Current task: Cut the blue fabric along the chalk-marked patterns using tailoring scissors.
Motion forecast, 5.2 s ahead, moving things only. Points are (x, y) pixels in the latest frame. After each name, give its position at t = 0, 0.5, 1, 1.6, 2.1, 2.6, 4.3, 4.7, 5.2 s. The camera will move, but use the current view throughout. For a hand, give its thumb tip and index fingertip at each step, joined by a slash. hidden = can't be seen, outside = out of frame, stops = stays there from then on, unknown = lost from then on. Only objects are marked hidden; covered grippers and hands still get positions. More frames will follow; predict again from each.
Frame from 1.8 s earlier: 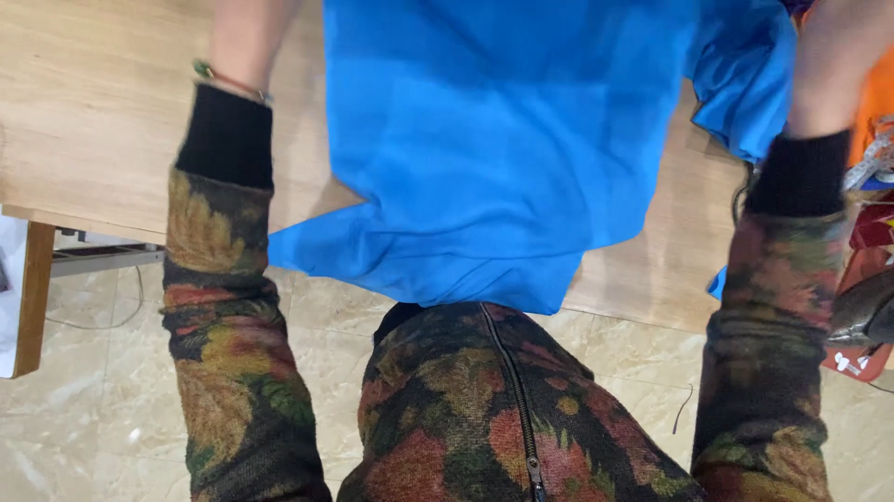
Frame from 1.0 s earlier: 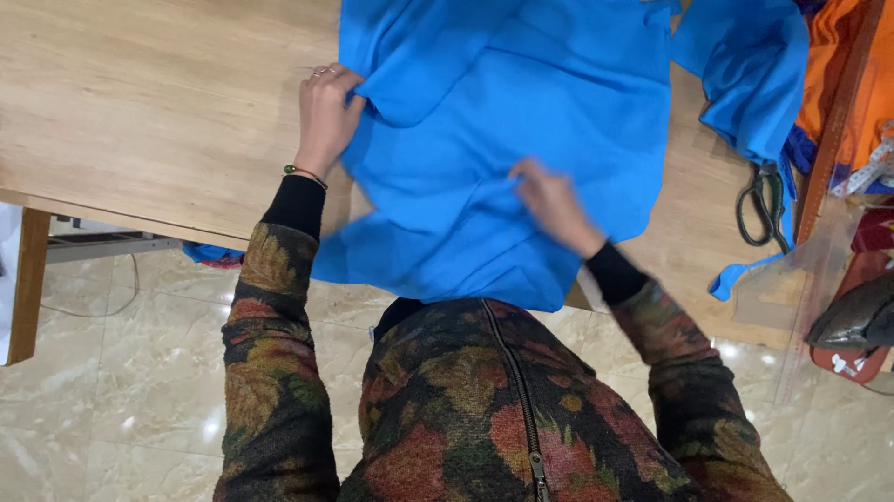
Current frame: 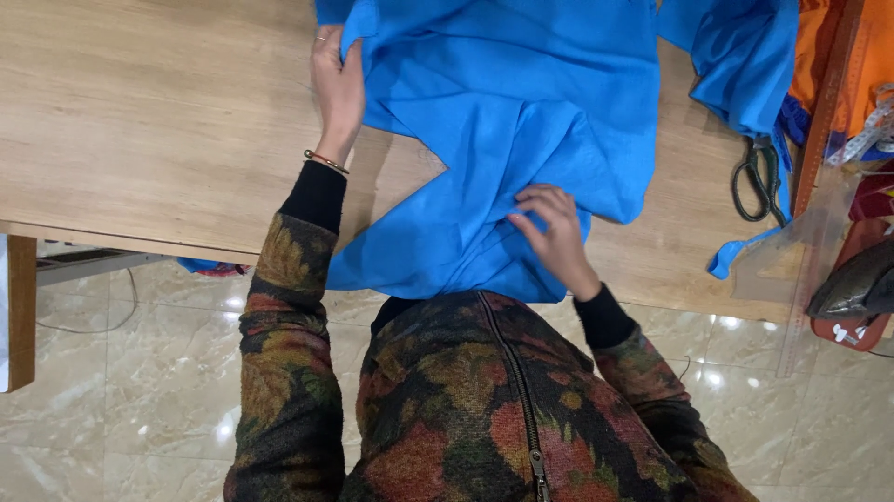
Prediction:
large blue fabric piece: (503, 132) (495, 126) (498, 119) (498, 109) (498, 108) (511, 113) (412, 171) (366, 170) (330, 122)
left hand: (356, 36)/(361, 52) (395, 58)/(401, 36) (399, 66)/(376, 90) (452, 107)/(460, 118) (440, 119)/(456, 123) (476, 151)/(485, 138) (12, 172)/(2, 154) (45, 32)/(47, 41) unknown
right hand: (508, 217)/(515, 212) (515, 204)/(509, 195) (478, 157)/(483, 139) (457, 127)/(456, 117) (465, 148)/(467, 129) (472, 139)/(477, 108) (671, 222)/(670, 225) (544, 124)/(544, 110) unknown

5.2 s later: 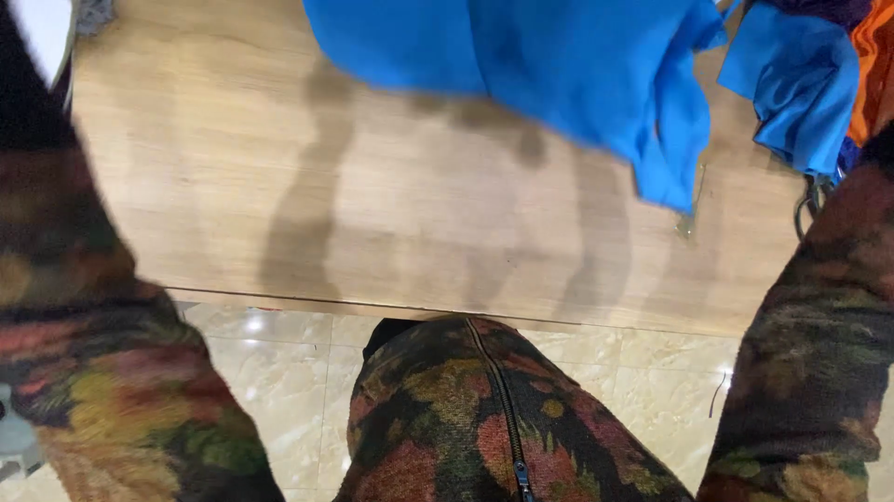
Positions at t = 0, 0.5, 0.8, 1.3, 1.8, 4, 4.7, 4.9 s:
large blue fabric piece: (462, 184) (440, 129) (460, 149) (477, 77) (448, 38) (475, 88) (471, 120) (465, 118)

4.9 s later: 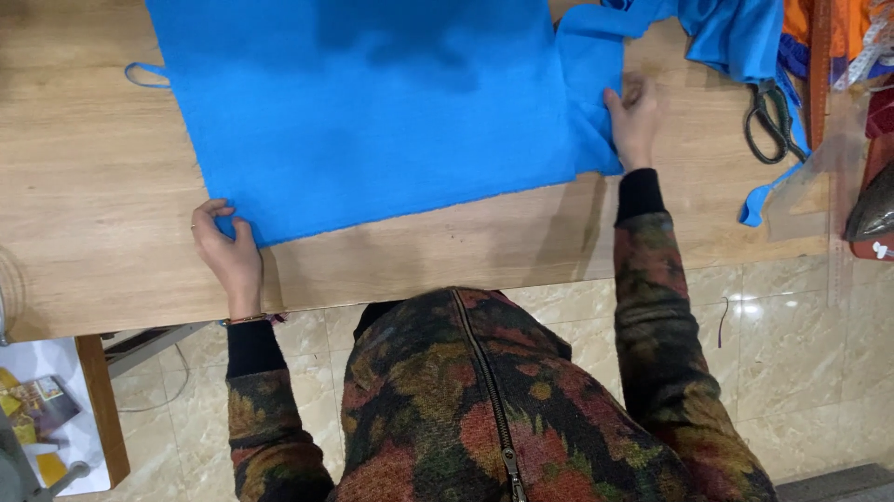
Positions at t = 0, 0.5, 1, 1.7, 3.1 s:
large blue fabric piece: (384, 105) (376, 107) (369, 110) (373, 103) (372, 80)
black-handled tailoring scissors: (768, 116) (768, 116) (768, 116) (770, 106) (695, 253)
left hand: (236, 222)/(225, 204) (230, 224)/(224, 205) (305, 217)/(299, 204) (531, 167)/(541, 168) (539, 205)/(547, 182)
right hand: (614, 88)/(629, 80) (714, 130)/(747, 116) (742, 150)/(756, 133) (769, 137)/(801, 112) (725, 276)/(656, 279)

